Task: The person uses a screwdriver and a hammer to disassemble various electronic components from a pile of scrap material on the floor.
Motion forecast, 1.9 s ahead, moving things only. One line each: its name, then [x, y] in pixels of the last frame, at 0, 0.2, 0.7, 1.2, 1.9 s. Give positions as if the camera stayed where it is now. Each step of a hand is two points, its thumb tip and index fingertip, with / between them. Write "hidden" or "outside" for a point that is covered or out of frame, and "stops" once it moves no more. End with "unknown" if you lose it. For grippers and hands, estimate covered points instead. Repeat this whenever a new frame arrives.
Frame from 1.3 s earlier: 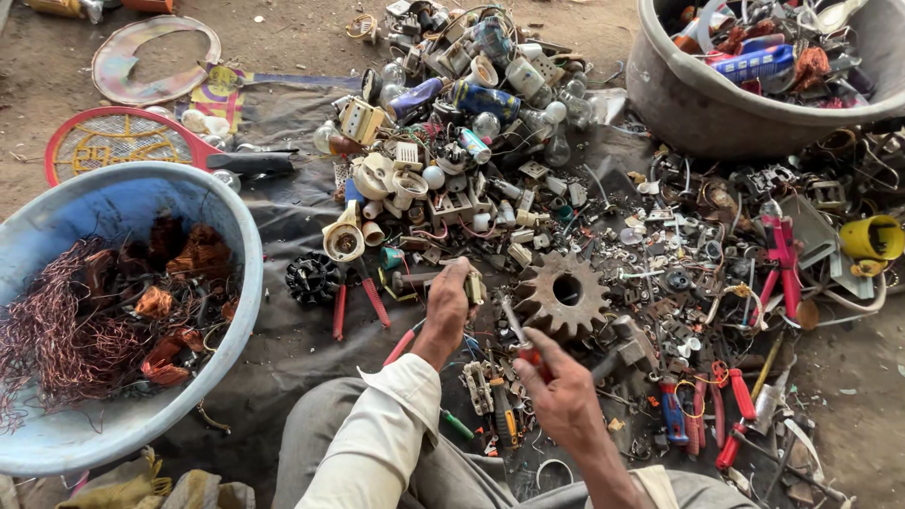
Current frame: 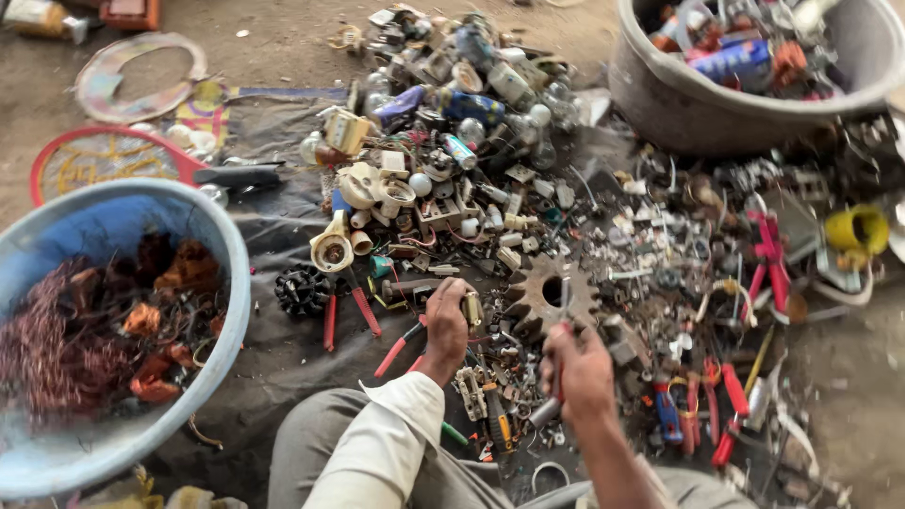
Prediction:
red-handled screwdriver: [563, 336] [539, 337] [551, 318] [544, 325] [511, 376]
small cream electrical switch: [472, 308] [497, 314] [514, 331] [502, 323] [481, 311]
left hand: [461, 280]/[474, 297] [483, 286]/[495, 305] [515, 305]/[512, 319] [494, 290]/[500, 315] [467, 273]/[484, 300]
right hand: [550, 333]/[552, 329] [513, 343]/[532, 324] [520, 335]/[543, 316] [533, 344]/[539, 324] [511, 364]/[496, 358]

